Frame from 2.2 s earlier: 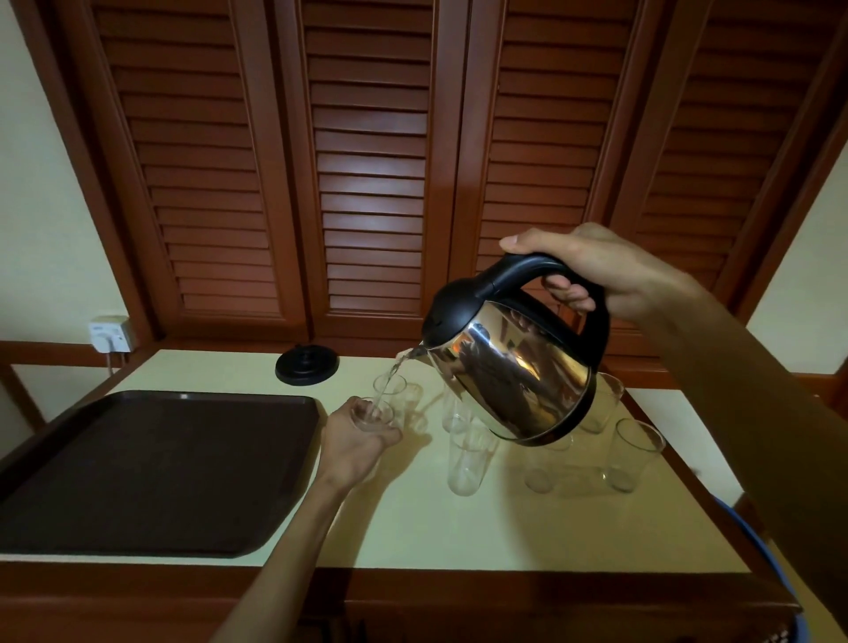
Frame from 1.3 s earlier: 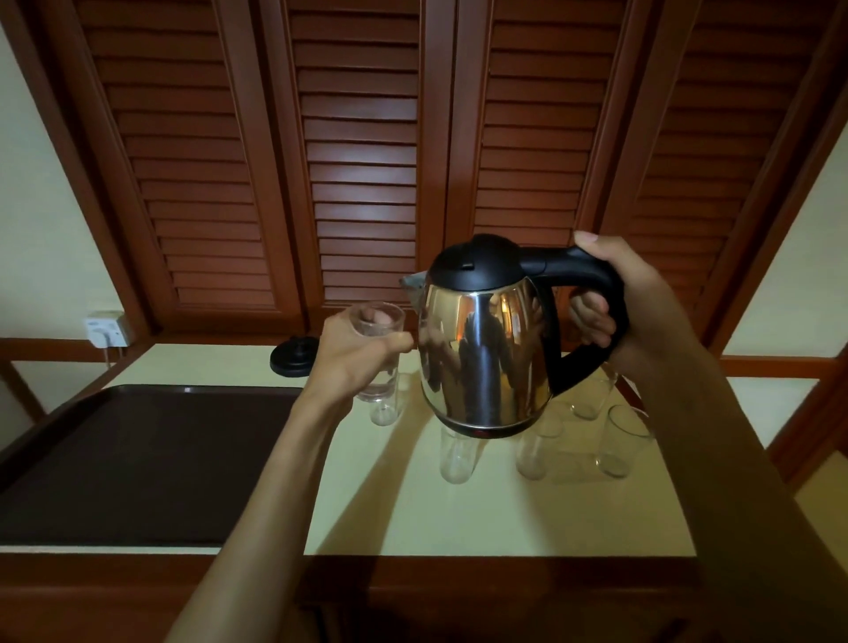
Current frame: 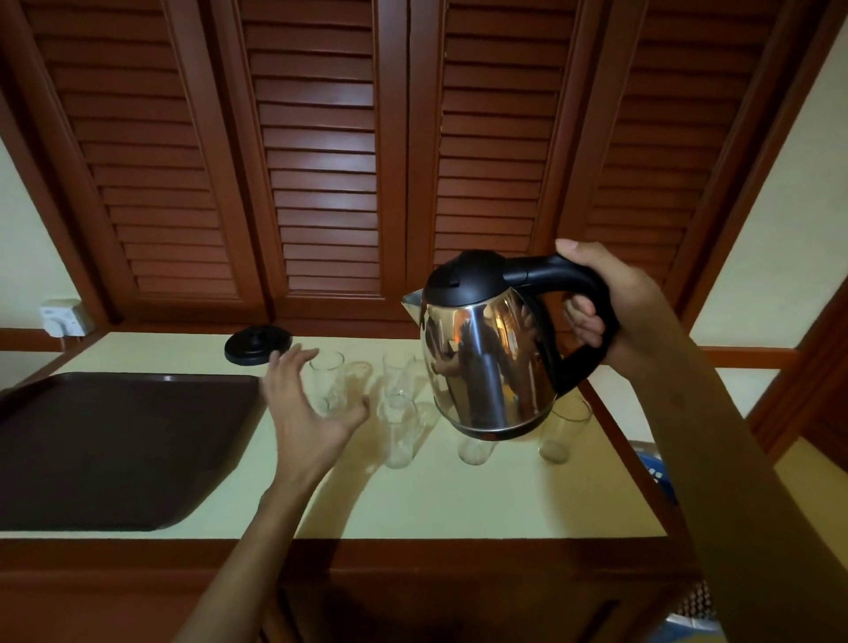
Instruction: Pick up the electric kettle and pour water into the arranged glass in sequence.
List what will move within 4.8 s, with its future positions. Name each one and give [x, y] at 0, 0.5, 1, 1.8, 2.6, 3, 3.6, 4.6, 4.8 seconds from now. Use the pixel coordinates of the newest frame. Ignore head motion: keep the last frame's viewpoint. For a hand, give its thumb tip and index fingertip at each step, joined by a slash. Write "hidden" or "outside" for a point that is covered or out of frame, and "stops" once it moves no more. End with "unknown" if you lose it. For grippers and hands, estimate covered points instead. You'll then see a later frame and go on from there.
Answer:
steel electric kettle with black handle: [490, 347] [519, 371] [530, 374] [555, 364] [572, 342] [554, 356] [537, 340] [503, 330] [491, 331]
clear drinking glass: [399, 432] [398, 427] [401, 404] [394, 430] [395, 436] [399, 413] [419, 347] [400, 414] [399, 417]
left hand: [366, 402]/[319, 355] [439, 426]/[396, 417] [421, 424]/[402, 406] [413, 445]/[394, 433] [419, 446]/[400, 440] [415, 424]/[403, 410] [449, 342]/[441, 328] [419, 424]/[408, 407] [419, 431]/[408, 412]
right hand: [559, 241]/[580, 301] [572, 260]/[567, 291] [525, 263]/[544, 304] [523, 247]/[551, 282] [542, 208]/[581, 244] [548, 225]/[563, 261] [617, 233]/[599, 263] [591, 263]/[588, 310] [578, 266]/[576, 315]

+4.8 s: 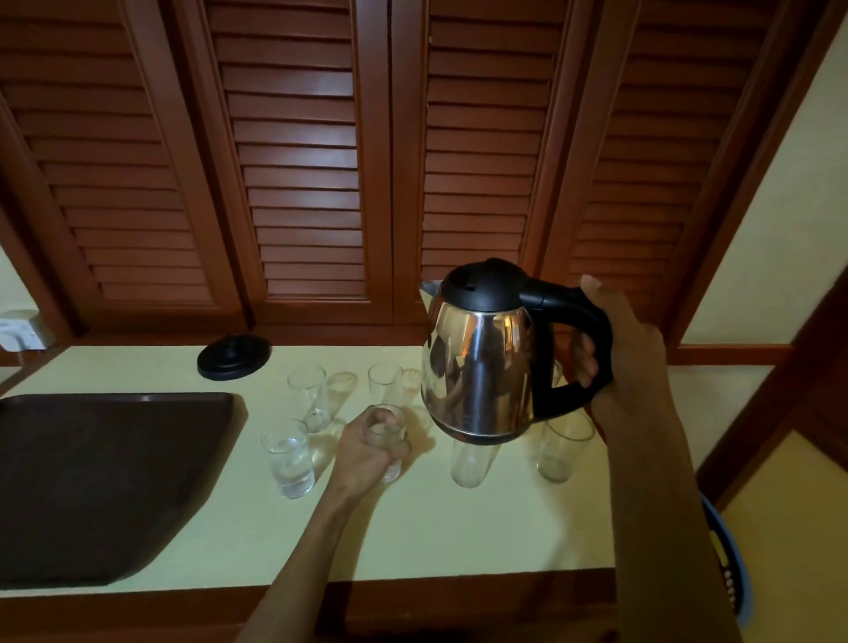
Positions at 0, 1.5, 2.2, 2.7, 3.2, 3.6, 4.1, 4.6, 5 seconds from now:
steel electric kettle with black handle: [486, 354] [634, 363] [679, 350] [686, 335] [706, 333] [703, 340] [689, 337] [636, 355] [639, 364]
clear drinking glass: [386, 443] [439, 455] stops
clear drinking glass: [472, 461] [480, 433] [506, 411] [490, 426] [490, 439] [504, 417] [539, 376] [488, 388] [483, 439]
left hand: [408, 456]/[395, 435] [497, 438]/[477, 432] [520, 419]/[495, 407] [505, 435]/[483, 424] [510, 452]/[485, 439] [514, 426]/[500, 412] [551, 361]/[540, 345] [505, 379]/[485, 368] [504, 431]/[482, 423]
right hand: [585, 281]/[582, 335] [680, 253]/[685, 294] [641, 242]/[678, 278] [645, 223]/[675, 250] [657, 219]/[711, 256] [673, 224]/[709, 263] [726, 214]/[744, 260] [723, 259]/[695, 290] [724, 285]/[706, 316]

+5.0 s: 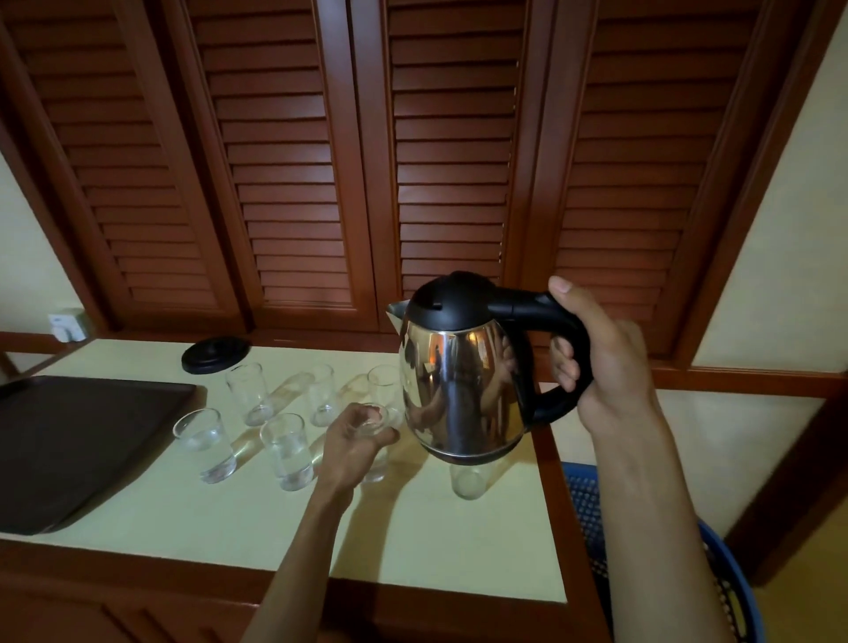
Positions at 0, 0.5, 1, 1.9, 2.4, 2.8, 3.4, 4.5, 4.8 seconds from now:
steel electric kettle with black handle: [465, 369] [473, 381] [479, 388] [577, 395] [587, 418] [589, 409] [619, 363] [613, 373] [603, 371]
clear drinking glass: [470, 479] [470, 479] [470, 479] [476, 452] [466, 437] [459, 437] [448, 447] [465, 419] [470, 393]
left hand: [399, 437]/[381, 428] [398, 443]/[382, 434] [404, 445]/[379, 423] [514, 455]/[476, 429] [486, 455]/[468, 425] [483, 455]/[464, 422] [476, 464]/[456, 440] [492, 426]/[474, 403] [498, 393]/[478, 364]
right hand: [552, 286]/[542, 320] [553, 302]/[558, 349] [570, 305]/[555, 344] [649, 298]/[652, 350] [562, 297]/[608, 346] [531, 296]/[579, 326] [551, 236]/[611, 263] [582, 242]/[627, 290] [637, 242]/[664, 299]

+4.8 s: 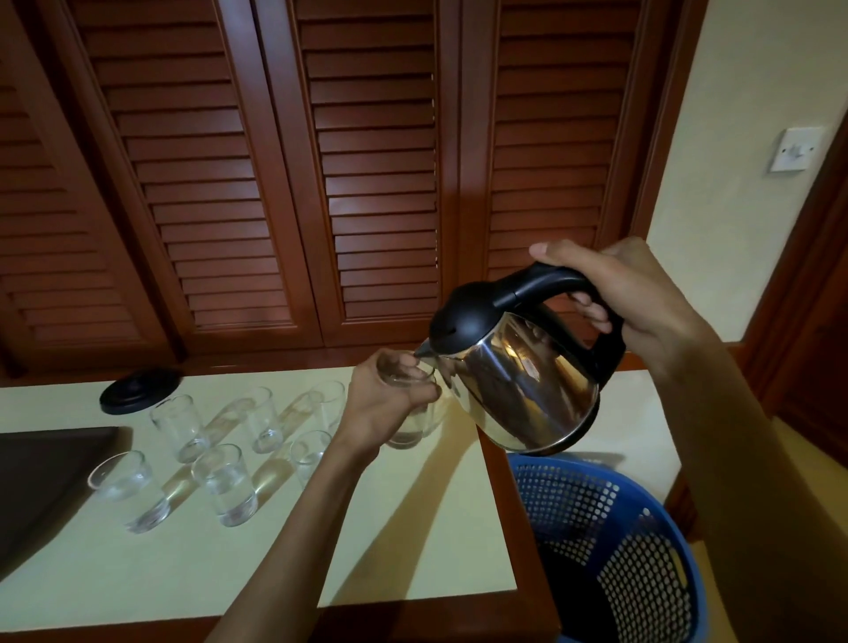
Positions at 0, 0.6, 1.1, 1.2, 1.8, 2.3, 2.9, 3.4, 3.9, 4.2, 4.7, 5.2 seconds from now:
steel electric kettle with black handle: [517, 366] [509, 394] [496, 408] [494, 405] [493, 372] [488, 351] [475, 339] [461, 310] [472, 295] [475, 289] [473, 296] [469, 301]
clear drinking glass: [405, 400] [404, 441] [403, 460] stops
clear drinking glass: [414, 392] [414, 392] [414, 392] [414, 392] [414, 392] [414, 390] [401, 377] [389, 380] [390, 386] [389, 387] [389, 378] [389, 354]
left hand: [434, 397]/[413, 370] [434, 436]/[409, 415] [432, 460]/[408, 434] [433, 460]/[408, 435] [424, 384]/[406, 352] [433, 404]/[418, 388] [420, 400]/[400, 374] [408, 397]/[387, 377] [406, 401]/[387, 385] [408, 402]/[388, 386] [409, 390]/[388, 371] [411, 363]/[391, 343]
right hand: [534, 244]/[561, 295] [589, 297]/[589, 351] [569, 334]/[568, 380] [565, 334]/[568, 381] [554, 305]/[548, 337] [531, 283]/[539, 326] [427, 267]/[471, 276] [407, 250]/[451, 250] [417, 234]/[462, 228] [420, 223]/[464, 219] [422, 224]/[466, 227] [449, 213]/[484, 243]

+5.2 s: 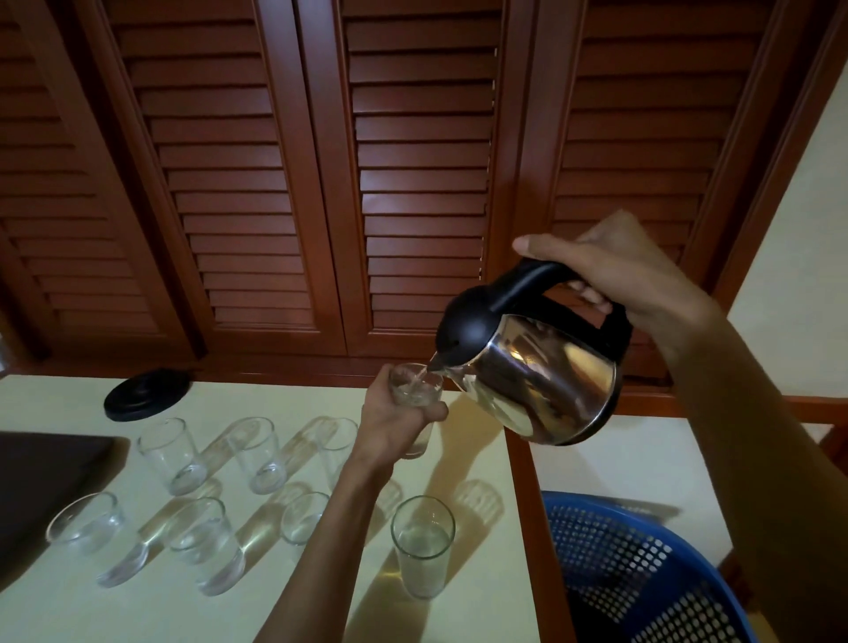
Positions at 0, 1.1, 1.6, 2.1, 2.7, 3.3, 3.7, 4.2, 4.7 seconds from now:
steel electric kettle with black handle: [530, 365] [515, 424] [503, 425] [446, 400] [375, 386] [377, 392] [390, 379] [386, 350] [391, 334]
clear drinking glass: [415, 407] [425, 454] [409, 473] stops
clear drinking glass: [337, 448] [337, 448] [337, 448] [337, 448] [305, 396] [308, 411] [314, 423] [313, 435] [313, 438]
left hand: [441, 415]/[419, 387] [442, 484]/[432, 442] [458, 467]/[420, 415] [371, 444]/[348, 383] [338, 400]/[319, 381] [338, 438]/[340, 405] [348, 449]/[345, 417] [340, 449]/[340, 427] [345, 451]/[341, 430]
right hand: [513, 239]/[559, 284] [578, 348]/[586, 396] [562, 340]/[568, 402] [514, 305]/[522, 370] [442, 295]/[454, 333] [364, 262]/[413, 313] [314, 275]/[385, 293] [310, 251]/[366, 256] [308, 223]/[370, 233]

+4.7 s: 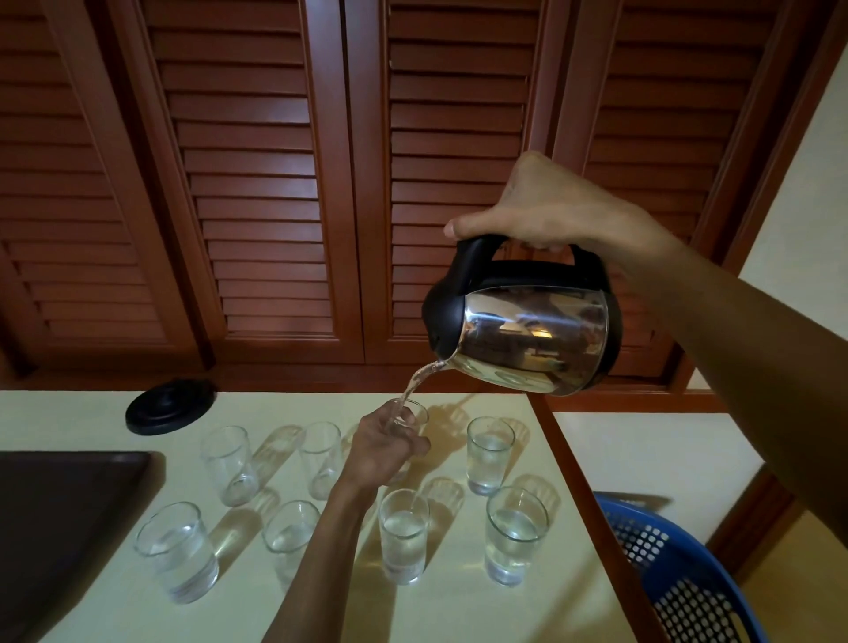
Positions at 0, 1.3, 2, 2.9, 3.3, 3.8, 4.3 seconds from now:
steel electric kettle with black handle: [522, 329] [503, 370] [486, 384] [468, 386] [448, 400] [414, 397] [414, 363]
clear drinking glass: [405, 435] [399, 397] [405, 444] [392, 461] stops
clear drinking glass: [322, 459] [322, 459] [322, 459] [320, 459] [319, 459] [308, 435] [316, 431]
left hand: [420, 449]/[418, 428] [429, 404]/[420, 379] [434, 461]/[411, 432] [390, 424]/[378, 395] [327, 484]/[322, 431] [331, 435]/[320, 405] [349, 428]/[336, 400]
right hand: [443, 227]/[504, 238] [526, 248]/[566, 301] [567, 298]/[571, 337] [555, 302]/[560, 345] [518, 302]/[527, 360] [461, 292]/[479, 345] [395, 241]/[433, 286]

